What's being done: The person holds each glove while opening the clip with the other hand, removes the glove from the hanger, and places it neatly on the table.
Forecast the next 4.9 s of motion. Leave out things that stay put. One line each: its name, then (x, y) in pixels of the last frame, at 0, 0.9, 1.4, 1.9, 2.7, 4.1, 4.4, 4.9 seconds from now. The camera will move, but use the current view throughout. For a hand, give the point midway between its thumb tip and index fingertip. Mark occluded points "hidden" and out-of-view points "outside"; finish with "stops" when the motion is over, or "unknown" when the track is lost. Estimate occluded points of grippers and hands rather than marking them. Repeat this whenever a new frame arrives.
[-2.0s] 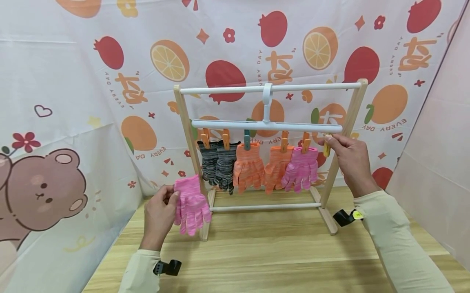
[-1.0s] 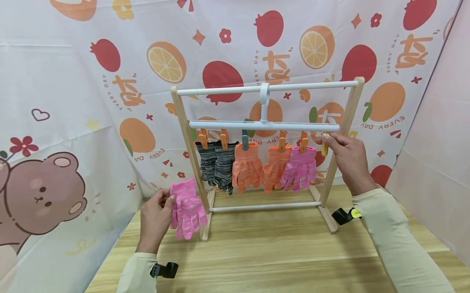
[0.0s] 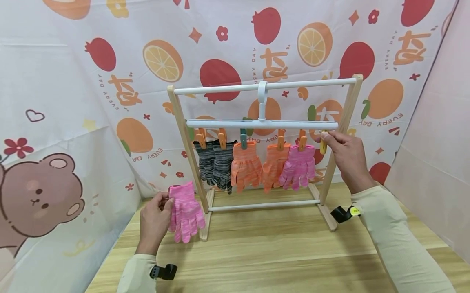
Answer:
pink knit glove: (185, 212) (187, 213) (186, 215) (186, 215) (184, 218) (187, 220) stops
left hand: (159, 199) (160, 200) (161, 201) (161, 200) (160, 201) (165, 204) stops

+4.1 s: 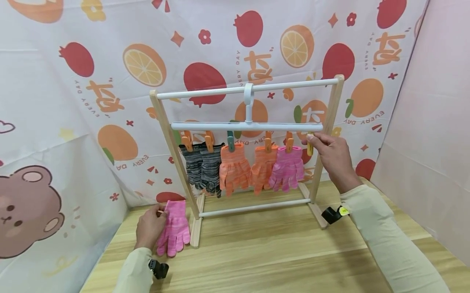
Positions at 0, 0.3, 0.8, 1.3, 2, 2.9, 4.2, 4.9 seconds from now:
pink knit glove: (175, 228) (175, 230) (175, 232) (175, 235) stops
yellow clip: (310, 146) (310, 146) (309, 146) (308, 146) (307, 143) (316, 131) stops
left hand: (152, 212) (153, 214) (153, 215) (154, 219) (160, 216) (231, 199) (268, 161) (271, 159)
right hand: (295, 135) (295, 136) (295, 136) (295, 136) (293, 137) (298, 142) (281, 135) (276, 138)

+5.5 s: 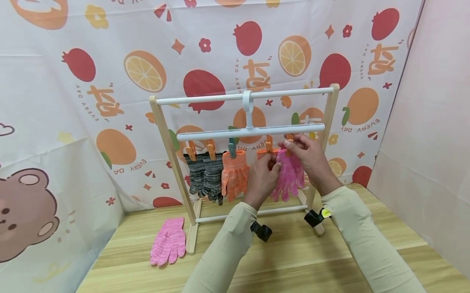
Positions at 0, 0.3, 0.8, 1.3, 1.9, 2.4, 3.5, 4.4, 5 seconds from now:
pink knit glove: (289, 173) (289, 175) (287, 177) (281, 181) (275, 184) (270, 185) (260, 185) (251, 185) (247, 186)
left hand: (269, 163) (268, 163) (267, 165) (264, 168) (256, 171) (252, 173) (242, 173) (233, 173) (230, 173)

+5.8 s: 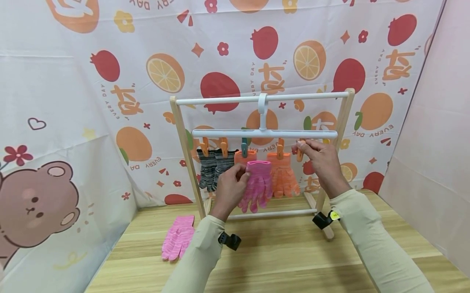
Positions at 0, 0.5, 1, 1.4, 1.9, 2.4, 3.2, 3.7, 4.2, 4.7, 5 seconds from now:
pink knit glove: (257, 185) (252, 185) (248, 186) (245, 186) (244, 186) (242, 187) (239, 187) (236, 188) (231, 190) (227, 192) (224, 192)
left hand: (238, 173) (233, 173) (229, 174) (225, 175) (224, 175) (221, 176) (219, 176) (216, 177) (212, 178) (207, 181) (203, 182)

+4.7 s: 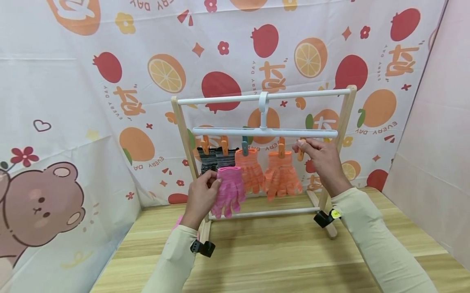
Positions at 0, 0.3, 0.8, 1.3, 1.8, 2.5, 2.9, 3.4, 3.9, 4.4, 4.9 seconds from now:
pink knit glove: (229, 190) (226, 191) (223, 192) (219, 192) (215, 194) (210, 196) (207, 198) (204, 200) (201, 201) (195, 203) (188, 207)
left hand: (209, 180) (205, 181) (202, 181) (197, 181) (193, 183) (187, 186) (184, 187) (181, 189) (178, 190) (172, 193) (165, 196)

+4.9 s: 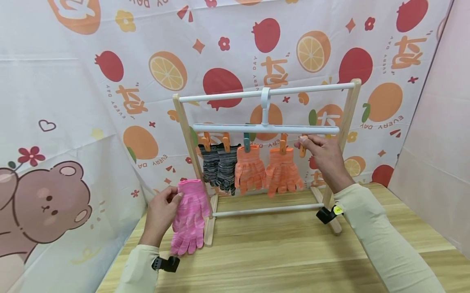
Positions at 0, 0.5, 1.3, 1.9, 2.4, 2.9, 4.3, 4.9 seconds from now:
pink knit glove: (192, 204) (183, 209) (171, 218) (164, 225) (160, 229) (160, 231) hidden (164, 238)
left hand: (168, 194) (159, 196) (150, 205) (143, 209) stops

